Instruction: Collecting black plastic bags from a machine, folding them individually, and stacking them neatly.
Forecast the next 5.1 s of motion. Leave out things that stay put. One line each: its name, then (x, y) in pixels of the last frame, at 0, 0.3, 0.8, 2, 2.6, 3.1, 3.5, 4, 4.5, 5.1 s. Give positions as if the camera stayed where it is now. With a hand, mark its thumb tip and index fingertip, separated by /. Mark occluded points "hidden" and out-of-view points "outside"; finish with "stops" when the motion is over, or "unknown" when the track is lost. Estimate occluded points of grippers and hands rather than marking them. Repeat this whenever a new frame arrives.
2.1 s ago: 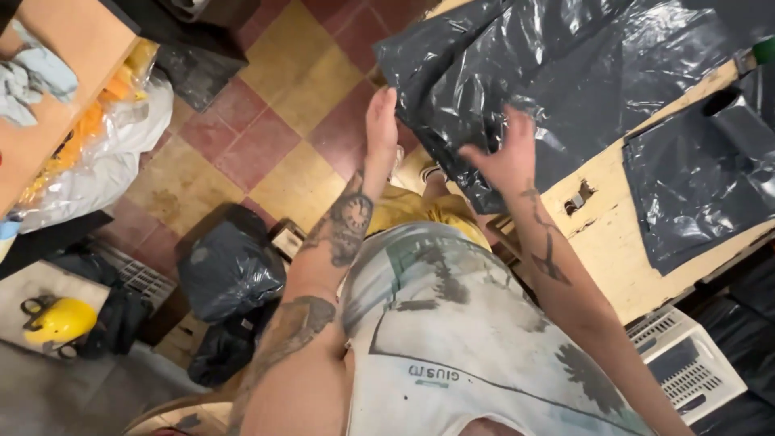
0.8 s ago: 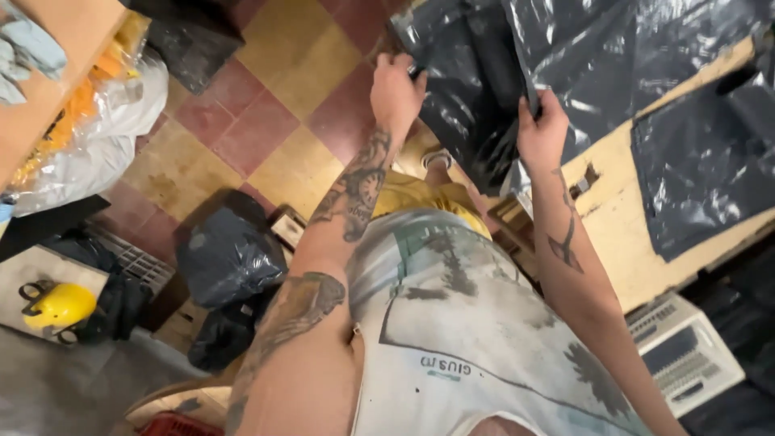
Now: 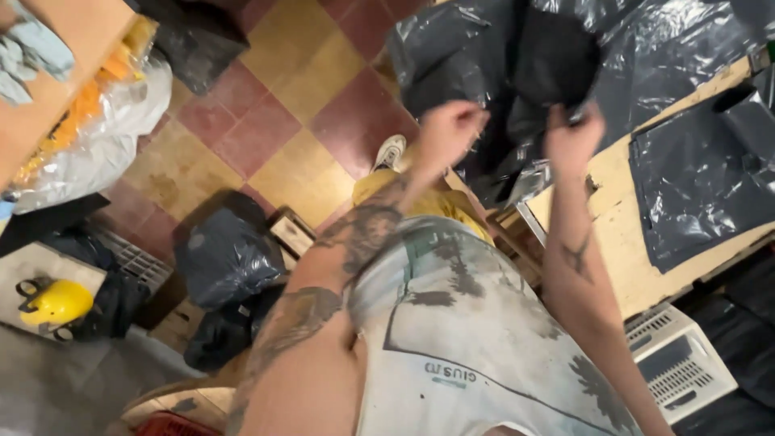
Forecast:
black plastic bag: (545, 79) (553, 97) (557, 97) (593, 84) (589, 100) (563, 91) (559, 90) (529, 111) (590, 132) (592, 54)
left hand: (481, 116)/(480, 109) (435, 121)/(432, 130) (436, 109)/(430, 108) (456, 140)/(445, 140) (462, 157)/(455, 183) (481, 167)/(471, 173) (430, 141)/(456, 123) (483, 146)/(475, 149) outside outside
right hand: (561, 108)/(572, 98) (646, 99)/(658, 94) (567, 111)/(575, 105) (667, 69)/(714, 47) (689, 61)/(730, 44) (505, 112)/(511, 99) (460, 157)/(457, 131) (544, 197)/(574, 155) (647, 281)/(639, 252) (647, 79)/(672, 86)

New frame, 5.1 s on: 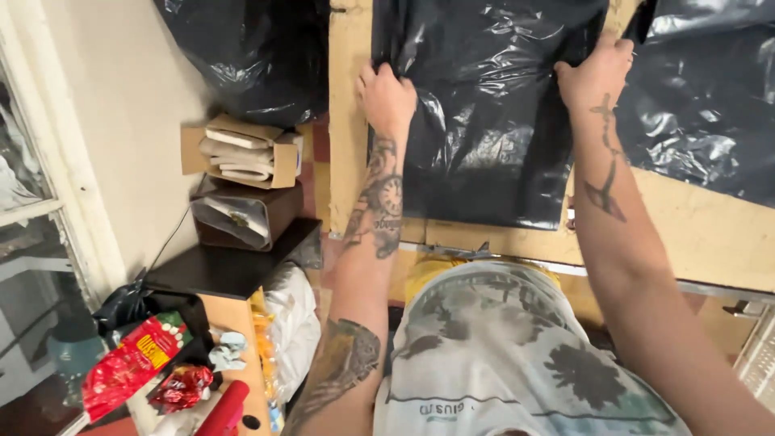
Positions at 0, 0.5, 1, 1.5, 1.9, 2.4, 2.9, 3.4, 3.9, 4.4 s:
black plastic bag: (484, 103) (483, 108) (481, 133) (476, 136) (514, 129) (519, 125) (511, 126) (433, 126) stops
black plastic bag: (702, 103) (702, 103) (702, 103) (702, 103) (702, 103) (702, 103) (702, 103) (708, 127) outside outside
left hand: (404, 79)/(387, 71) (410, 59)/(396, 31) (387, 137)/(399, 134) (415, 182)/(406, 195) (535, 192)/(530, 181) (543, 179)/(561, 153) (479, 142)/(449, 145) (653, 175)/(701, 137) (695, 288)/(747, 253) outside
right hand: (563, 65)/(598, 46) (570, 49)/(592, 20) (581, 134)/(550, 118) (437, 114)/(463, 88) (550, 187)/(550, 174) (496, 127)/(468, 101) (507, 127)/(501, 101) (611, 364)/(619, 352) (747, 242)/(714, 223) outside

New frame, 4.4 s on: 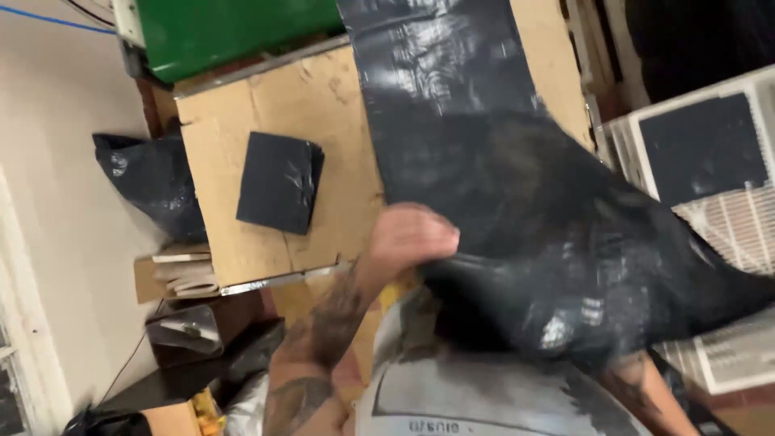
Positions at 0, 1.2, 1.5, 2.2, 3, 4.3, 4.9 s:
black plastic bag: (280, 182) (280, 182) (280, 182) (280, 182) (280, 182) (352, 136) outside
black plastic bag: (521, 194) (452, 142) (457, 136) (473, 135) (330, 158) (359, 136) outside
left hand: (430, 272)/(460, 246) (376, 155)/(382, 154) (410, 174)/(378, 153) (500, 170)/(490, 161) (302, 196)/(297, 190) (316, 171)/(289, 156) (459, 177)/(459, 168)
right hand: (656, 202)/(626, 174) (530, 130)/(519, 131) (427, 134)/(437, 101) (485, 116)/(474, 105) (335, 124)/(328, 110) (411, 173)/(388, 109) outside

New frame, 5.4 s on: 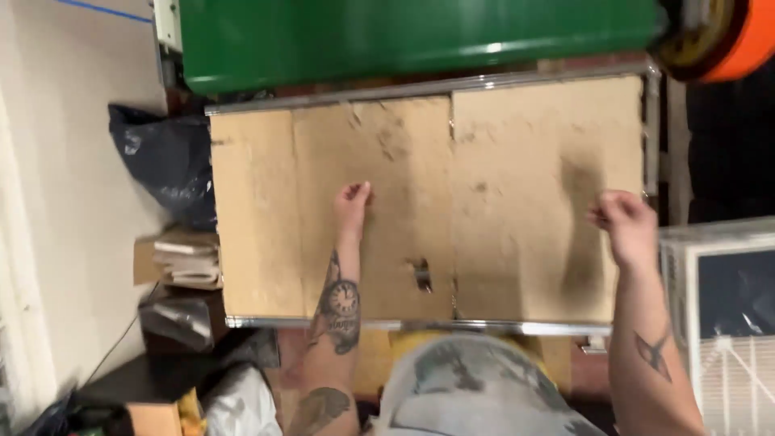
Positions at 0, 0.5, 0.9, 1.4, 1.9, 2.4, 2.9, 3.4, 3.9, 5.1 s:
black plastic bag: hidden (318, 50) (327, 88) (303, 163) (361, 274) (366, 281) (368, 277) (291, 262) (314, 301) (350, 199)
black plastic bag: hidden (513, 1) (520, 49) (517, 156) stops
left hand: (367, 181)/(366, 184) (305, 112)/(325, 96) (296, 91)/(314, 94) (298, 242)/(307, 229) (353, 344)/(362, 339) (357, 340)/(364, 330) (370, 340)/(374, 332) (340, 380)/(320, 354) (192, 349)/(199, 330) (275, 198)/(275, 200)
right hand: (605, 197)/(606, 200) (514, 60)/(497, 78) (534, 79)/(528, 70) (472, 308)/(473, 288) (392, 316)/(396, 265) (390, 310)/(394, 310) (424, 329)/(409, 330) (375, 384)/(350, 344) (444, 304)/(448, 305) (422, 181)/(409, 172)

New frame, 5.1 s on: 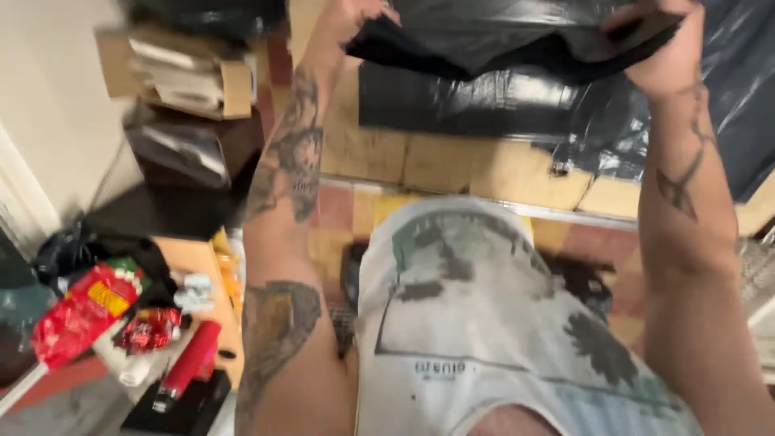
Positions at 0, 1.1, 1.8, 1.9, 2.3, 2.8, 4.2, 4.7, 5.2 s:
black plastic bag: (496, 67) (506, 92) (506, 87) (506, 84) (418, 102) (411, 106) stops
black plastic bag: (721, 103) (721, 103) (721, 103) (721, 103) (721, 103) (738, 153) outside (770, 102) (718, 126)
left hand: (377, 48)/(379, 52) (512, 158)/(513, 152) (459, 129)/(446, 103) (463, 116)/(448, 96) (384, 121)/(349, 97) (636, 172)/(678, 134) (645, 146)/(667, 132) (664, 25)/(635, 8) (587, 84)/(584, 96)
right hand: (619, 54)/(607, 37) (615, 79)/(590, 73) (480, 71)/(469, 24) (483, 70)/(472, 22) (517, 155)/(525, 130) (581, 245)/(580, 232) outside outside outside/(760, 118)

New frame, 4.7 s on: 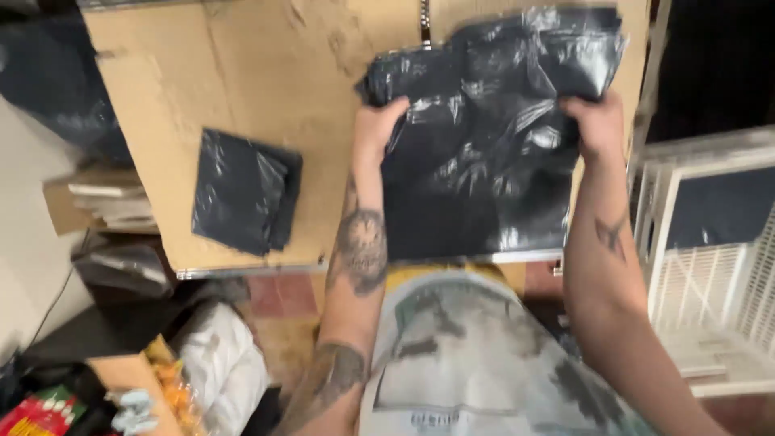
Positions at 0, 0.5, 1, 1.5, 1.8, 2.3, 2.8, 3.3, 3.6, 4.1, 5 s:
black plastic bag: (246, 191) (246, 191) (246, 191) (246, 191) (246, 191) (246, 191) (246, 191) (246, 191) (246, 191) (286, 211) (758, 286)
black plastic bag: (484, 139) (463, 166) (476, 182) (494, 214) (470, 223) (450, 241) (215, 220) (183, 239) (189, 235) (234, 256) outside
left hand: (411, 96)/(398, 86) (385, 147)/(390, 156) (409, 187)/(370, 184) (490, 239)/(483, 232) (479, 219)/(455, 196) (422, 234)/(397, 207) (200, 219)/(192, 211) (256, 214)/(198, 203) (239, 213)/(203, 203) (253, 225)/(241, 192) (454, 258)/(451, 239)
right hand: (558, 100)/(567, 82) (554, 150)/(536, 143) (417, 133)/(429, 103) (586, 232)/(580, 220) (458, 179)/(446, 154) (495, 192)/(497, 178) (266, 160)/(268, 148) (234, 198)/(203, 165) (246, 174)/(228, 127) (328, 206)/(324, 179) outside

